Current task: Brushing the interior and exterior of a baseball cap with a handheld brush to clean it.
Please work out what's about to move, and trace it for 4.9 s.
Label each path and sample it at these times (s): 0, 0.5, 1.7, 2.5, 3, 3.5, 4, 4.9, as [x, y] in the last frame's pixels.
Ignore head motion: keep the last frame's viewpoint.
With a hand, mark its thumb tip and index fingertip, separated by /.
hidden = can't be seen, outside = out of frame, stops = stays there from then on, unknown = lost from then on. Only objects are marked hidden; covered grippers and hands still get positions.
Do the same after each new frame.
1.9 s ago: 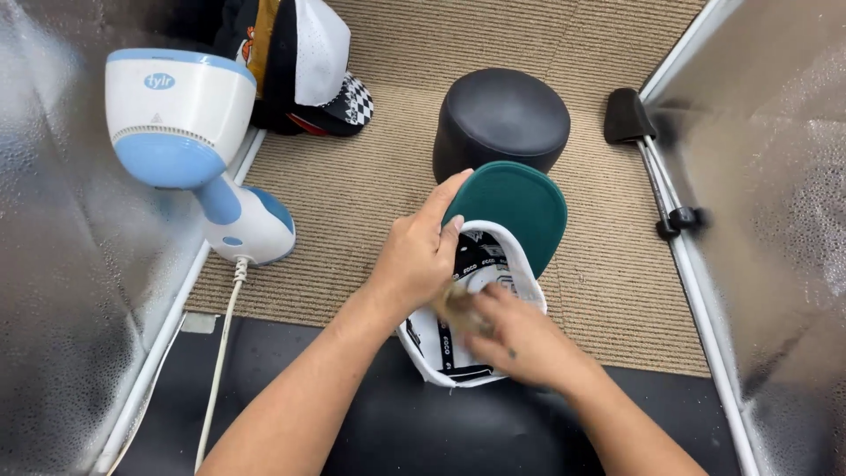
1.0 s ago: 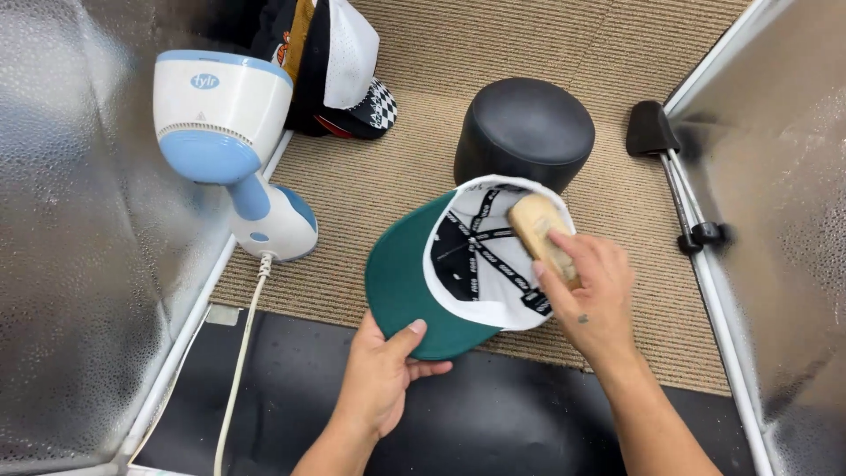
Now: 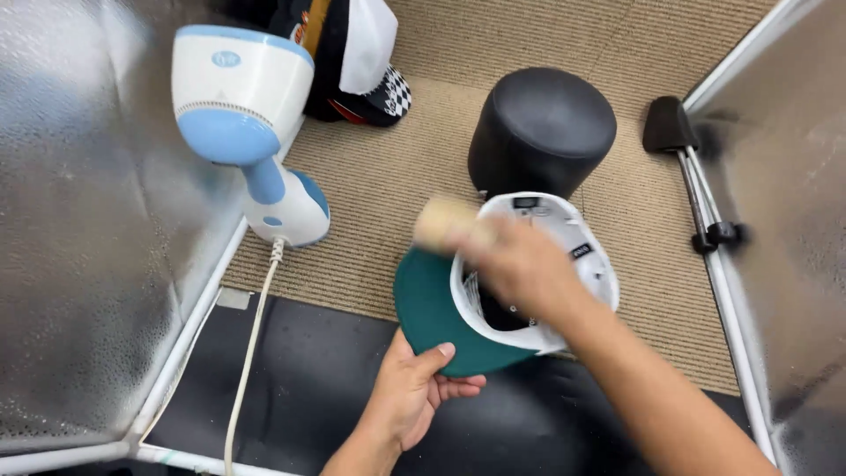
white and green Eagles cap: [500, 291] [512, 274] [512, 292] [466, 272] [481, 276] [498, 288] [490, 286] [499, 266]
wooden bristle brush: [460, 231] [420, 321] [499, 245] [565, 279] [483, 282] [516, 244] [525, 276] [534, 257]
left hand: [450, 346]/[442, 324] [452, 345]/[451, 319] [448, 292]/[450, 300] [446, 342]/[442, 315] [447, 345]/[447, 325] [450, 352]/[453, 350] [446, 356]/[441, 342] [453, 355]/[390, 302]
right hand: [481, 258]/[448, 237] [439, 346]/[410, 333] [508, 286]/[500, 243] [557, 307]/[564, 275] [489, 315]/[484, 282] [506, 250]/[508, 218] [529, 297]/[538, 283] [543, 262]/[543, 251]

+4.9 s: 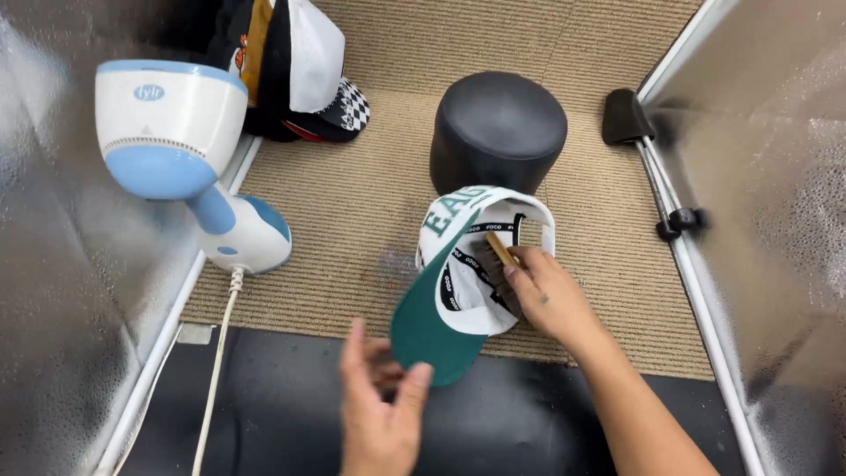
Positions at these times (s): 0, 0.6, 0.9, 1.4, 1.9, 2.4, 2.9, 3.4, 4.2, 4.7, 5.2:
white and green Eagles cap: [465, 275] [445, 257] [455, 250] [465, 243] [472, 249] [469, 249] [475, 264] [471, 274] [487, 258] [473, 266] [472, 268]
wooden bristle brush: [502, 262] [492, 290] [489, 319] [450, 267] [432, 330] [449, 330] [467, 292] [446, 365] [473, 288] [447, 328] [461, 363]
left hand: [422, 371]/[356, 321] [357, 253]/[345, 221] [381, 242]/[388, 234] [412, 217]/[420, 201] [420, 214]/[426, 196] [435, 215]/[436, 196] [455, 228]/[455, 207] [444, 219]/[448, 199] [458, 223]/[469, 200] [449, 227]/[452, 200] [448, 217]/[447, 194]
right hand: [510, 266]/[512, 254] [501, 309]/[495, 273] [491, 326]/[473, 288] [462, 295]/[449, 272] [443, 355]/[422, 333] [461, 351]/[442, 324] [473, 320]/[467, 288] [438, 390]/[431, 365] [476, 330]/[485, 306] [462, 352]/[447, 324] [479, 397]/[456, 362]

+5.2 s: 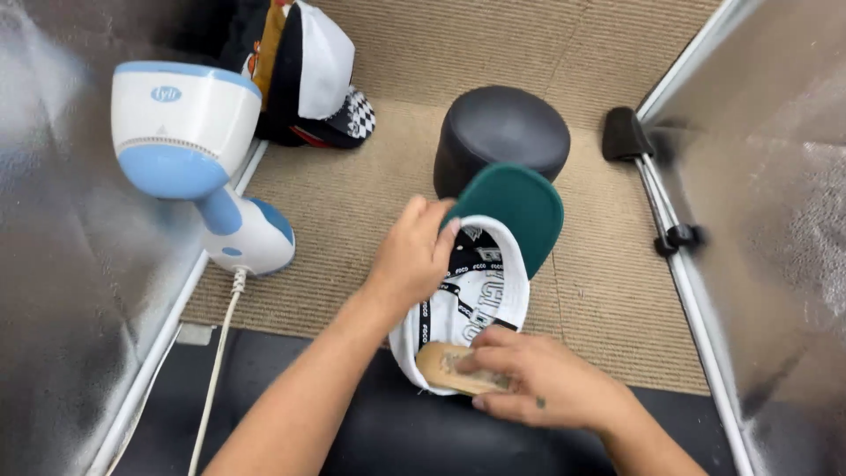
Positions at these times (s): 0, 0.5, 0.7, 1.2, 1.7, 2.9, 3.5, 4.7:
white and green Eagles cap: [476, 275] [473, 269] [470, 276] [468, 274] [520, 288] [479, 307] [481, 308] [517, 208]
wooden bristle brush: [463, 369] [459, 303] [471, 375] [467, 390] [450, 295] [591, 283] [606, 261] [682, 265]
left hand: [454, 224]/[453, 201] [452, 212]/[453, 198] [451, 208]/[450, 194] [451, 207]/[455, 194] [452, 299]/[423, 258] [413, 342]/[383, 312] [439, 351]/[409, 315] [456, 160]/[453, 132]
right hand: [480, 403]/[457, 368] [478, 332]/[477, 314] [459, 393]/[447, 375] [470, 394]/[454, 374] [462, 329]/[446, 286] [600, 273]/[595, 249] [621, 249]/[607, 254] [591, 177]/[590, 124]

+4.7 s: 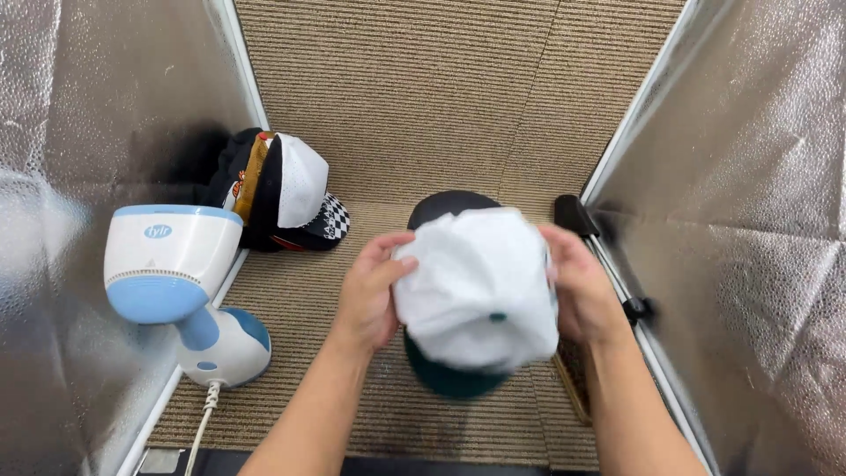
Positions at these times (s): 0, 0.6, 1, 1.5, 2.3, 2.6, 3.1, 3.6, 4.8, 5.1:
white and green Eagles cap: [473, 299] [465, 285] [460, 358] [459, 346] [447, 359] [447, 362] [450, 364] [453, 365] [448, 371] [445, 370]
left hand: [415, 261]/[411, 236] [419, 226]/[403, 213] [407, 275]/[396, 282] [415, 261]/[413, 255] [405, 263]/[409, 254] [414, 246]/[416, 255] [422, 260]/[426, 276] [427, 248]/[426, 260] [394, 448]/[390, 467] [390, 448]/[381, 473]
right hand: [531, 269]/[525, 223] [503, 222]/[505, 208] [512, 288]/[500, 271] [512, 282]/[494, 272] [483, 272]/[472, 259] [485, 276]/[467, 259] [466, 267]/[456, 270] [454, 260]/[452, 270] [467, 289]/[460, 291] [491, 260]/[485, 273]

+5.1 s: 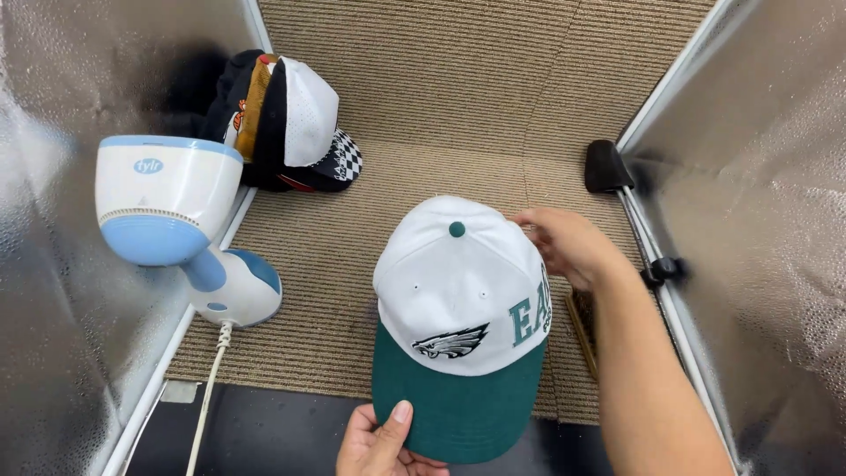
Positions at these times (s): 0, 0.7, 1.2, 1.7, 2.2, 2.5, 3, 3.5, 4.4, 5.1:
white and green Eagles cap: [460, 325] [458, 332] [464, 329] [472, 323] [471, 332] [463, 334] [471, 364] [461, 385] [459, 389] [453, 408]
left hand: [401, 396]/[391, 417] [401, 401]/[396, 418] [398, 399]/[374, 381] [388, 295]/[388, 299] [391, 307]/[393, 311] [378, 284]/[370, 273] [394, 319]/[381, 286] [391, 268]/[395, 270] [329, 291]/[307, 267] outside/[395, 432]
right hand: [517, 213]/[509, 226] [526, 304]/[524, 287] [515, 209]/[499, 212] [475, 228]/[469, 232] [467, 222]/[461, 235] [535, 206]/[515, 225] [554, 286]/[504, 273] [540, 277]/[506, 291] [543, 280]/[555, 266] [605, 290]/[618, 263]

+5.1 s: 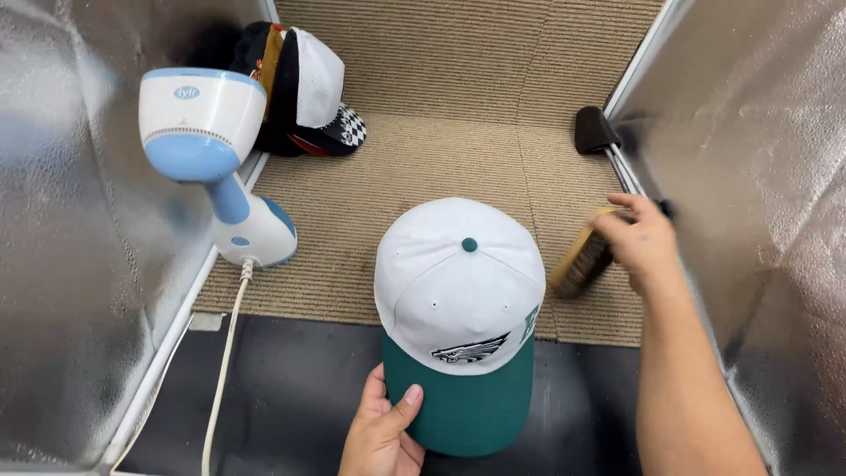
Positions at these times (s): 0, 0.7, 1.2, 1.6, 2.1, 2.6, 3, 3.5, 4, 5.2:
white and green Eagles cap: [459, 323] [451, 370] [455, 363] [456, 366] [450, 361] [455, 367] [452, 363] [448, 360] [448, 357] [442, 377]
wooden bristle brush: [587, 251] [429, 389] [482, 215] [481, 250] [396, 363] [483, 260] [490, 292] [500, 333] [553, 372] [440, 357]
left hand: [418, 383]/[406, 353] [405, 433]/[374, 381] [402, 428]/[373, 380] [400, 428]/[370, 381] [398, 428]/[371, 380] [398, 435]/[369, 387] [395, 436]/[368, 386] [391, 437]/[362, 394] [392, 440]/[366, 398] [477, 412]/[440, 381]
right hand: [594, 220]/[605, 199] [491, 420]/[429, 381] [493, 206]/[490, 182] [495, 233]/[484, 221] [414, 366]/[401, 330] [497, 251]/[498, 212] [497, 263]/[513, 272] [522, 342]/[521, 296] [566, 364]/[565, 319] [462, 364]/[443, 310]

